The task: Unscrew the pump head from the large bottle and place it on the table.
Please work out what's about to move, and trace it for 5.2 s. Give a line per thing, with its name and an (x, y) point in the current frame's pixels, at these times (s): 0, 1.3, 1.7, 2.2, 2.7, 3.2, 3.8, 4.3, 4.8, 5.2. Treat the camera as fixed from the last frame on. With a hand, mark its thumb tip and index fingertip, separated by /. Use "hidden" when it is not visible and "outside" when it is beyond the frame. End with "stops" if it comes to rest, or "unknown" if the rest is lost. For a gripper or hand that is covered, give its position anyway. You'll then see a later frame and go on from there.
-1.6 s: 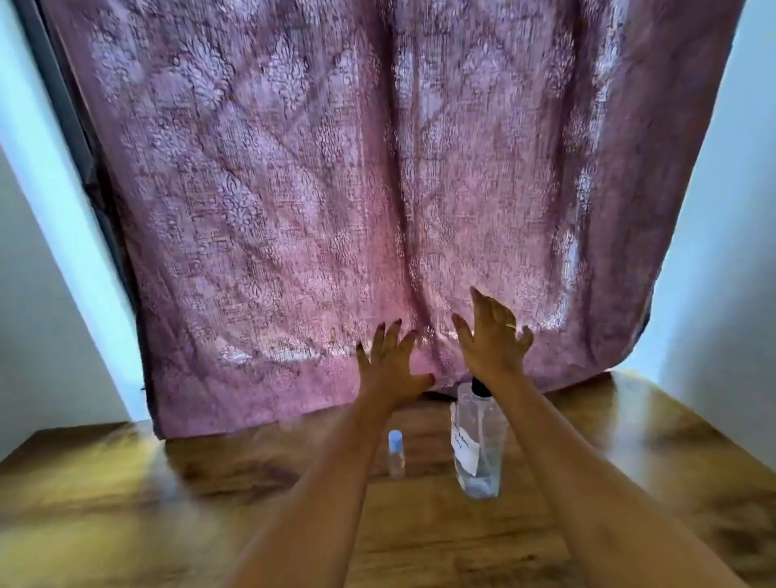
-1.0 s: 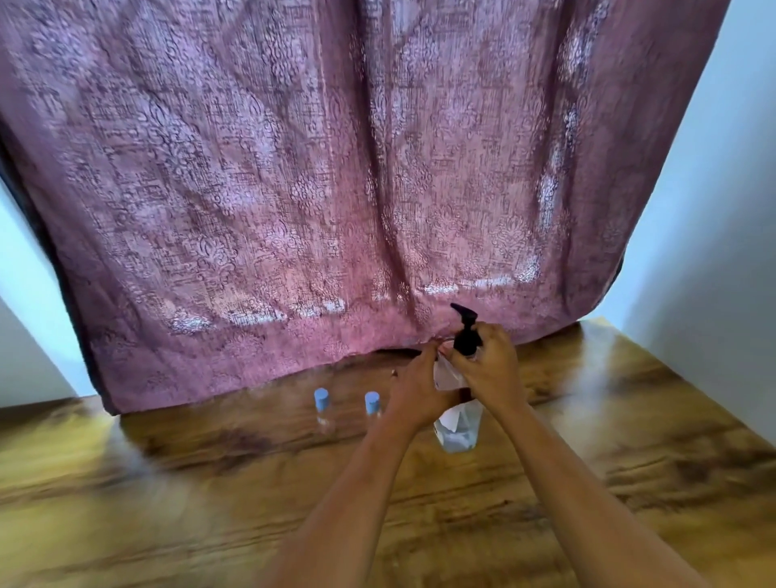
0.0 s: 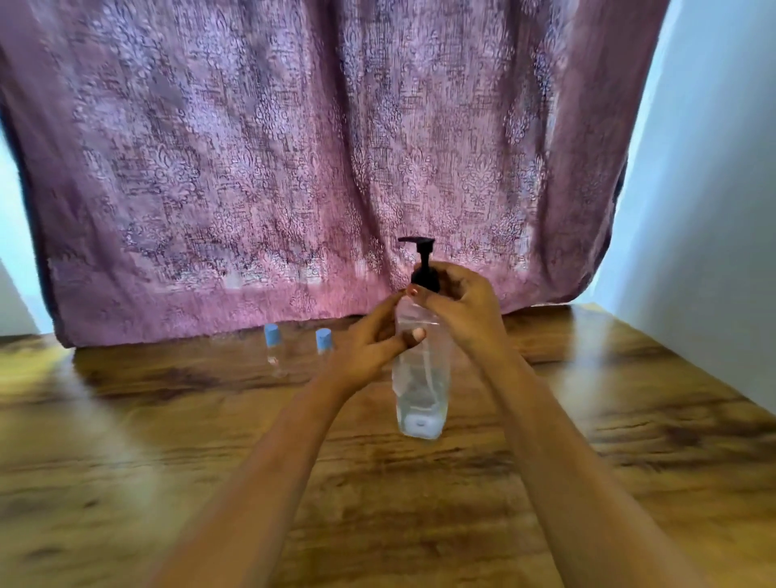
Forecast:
large clear plastic bottle: (422, 367) (399, 395) (400, 388) (398, 391) (400, 391) (400, 386) (389, 397) (391, 430) (392, 426) (392, 397)
black pump head with tube: (424, 274) (403, 292) (406, 297) (400, 300) (411, 289) (418, 264) (454, 51) outside (468, 505) (451, 521)
left hand: (421, 332)/(416, 298) (425, 378)/(384, 315) (416, 369)/(375, 312) (417, 373)/(371, 315) (417, 374)/(374, 316) (414, 370)/(369, 311) (394, 356)/(338, 300) (407, 341)/(342, 269) (393, 412)/(337, 353) (369, 445)/(347, 405)
right hand: (406, 289)/(415, 270) (379, 288)/(389, 275) (397, 282)/(403, 270) (400, 280)/(405, 252) (400, 279)/(412, 246) (409, 252)/(420, 228) (426, 81)/(450, 37) (480, 66)/(513, 3) (431, 409)/(434, 359) (444, 482)/(419, 451)

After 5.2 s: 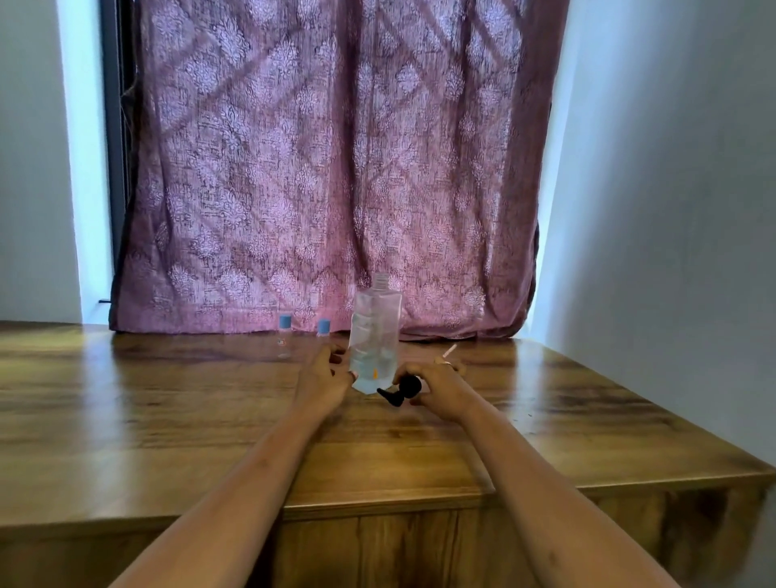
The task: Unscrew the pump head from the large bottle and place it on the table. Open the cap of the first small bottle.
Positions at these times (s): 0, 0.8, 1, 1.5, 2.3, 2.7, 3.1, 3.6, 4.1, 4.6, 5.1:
large clear plastic bottle: (375, 338) (387, 332) (392, 330) stops
small clear bottle: (323, 343) (323, 343) (323, 343) (323, 343) (319, 349) (323, 349) (335, 369) stops
small blue cap: (323, 326) (323, 326) (323, 326) (323, 326) (320, 327) (322, 329) (335, 345) (333, 347) (341, 345) (344, 342) (358, 321)
left hand: (357, 375)/(343, 351) (393, 366)/(370, 349) (402, 363)/(375, 346) (369, 358)/(350, 337) (299, 349)/(300, 336) (335, 351)/(326, 335) (344, 376)/(347, 353) (337, 377)/(340, 352) (339, 377)/(341, 361) stops
right hand: (406, 406)/(390, 382) (410, 375)/(403, 371) (401, 378)/(403, 384) (409, 356)/(406, 364) (318, 337)/(317, 316) (313, 338)/(319, 331) (330, 352)/(329, 343) (321, 362)/(312, 341) (324, 353)/(325, 341) (320, 345)/(328, 334) (347, 329)/(338, 310)

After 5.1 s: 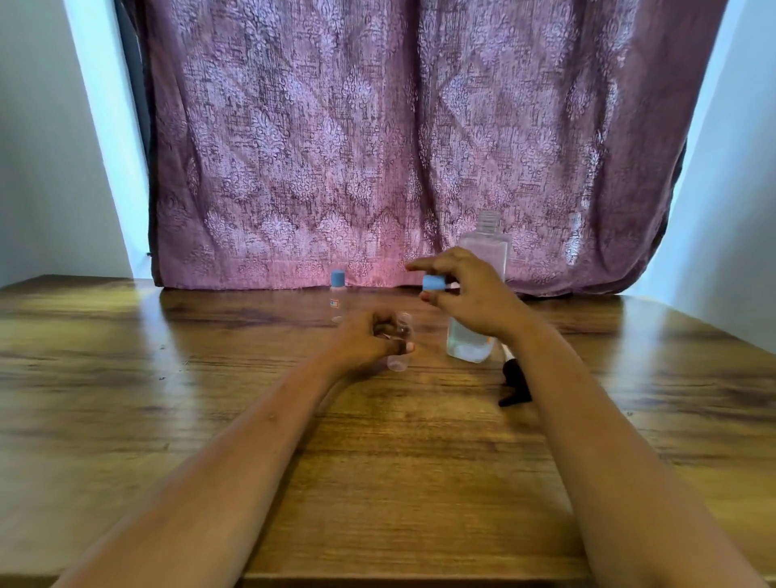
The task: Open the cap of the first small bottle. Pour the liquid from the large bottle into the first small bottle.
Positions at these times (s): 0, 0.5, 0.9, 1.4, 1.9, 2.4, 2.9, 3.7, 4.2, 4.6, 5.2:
large clear plastic bottle: (479, 286) (479, 286) (479, 286) (479, 286) (470, 289) (461, 291) (474, 305) stops
small clear bottle: (399, 344) (386, 336) stops
small blue cap: (434, 282) (430, 341) (430, 359) stops
left hand: (410, 348)/(409, 328) (401, 338)/(388, 313) (400, 340)/(384, 308) (404, 323)/(389, 298) (400, 326)/(388, 310) stops
right hand: (419, 295)/(405, 268) (421, 354)/(410, 328) (419, 374)/(408, 349) (458, 264)/(521, 233) (436, 298)/(489, 250) (444, 328)/(467, 253) (466, 334)/(467, 266) (472, 326)/(458, 266) (476, 322)/(455, 266) stops

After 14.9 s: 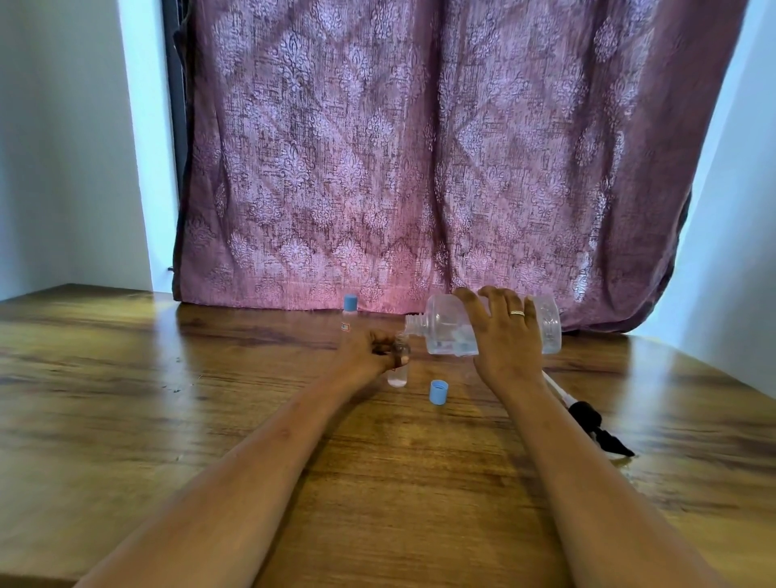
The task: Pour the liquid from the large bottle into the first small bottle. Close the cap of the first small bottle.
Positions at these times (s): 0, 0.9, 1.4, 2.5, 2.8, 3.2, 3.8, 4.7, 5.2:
small blue cap: (438, 392) (438, 392) (438, 392) (438, 392) (438, 392) (438, 392) (438, 392) (438, 392) (422, 367)
right hand: (493, 345)/(463, 287) (496, 347)/(463, 287) (496, 349)/(464, 289) (492, 346)/(466, 287) (459, 344)/(480, 279) (453, 319)/(513, 281) (449, 327)/(496, 293) (425, 342)/(432, 335) (420, 373)/(423, 360)

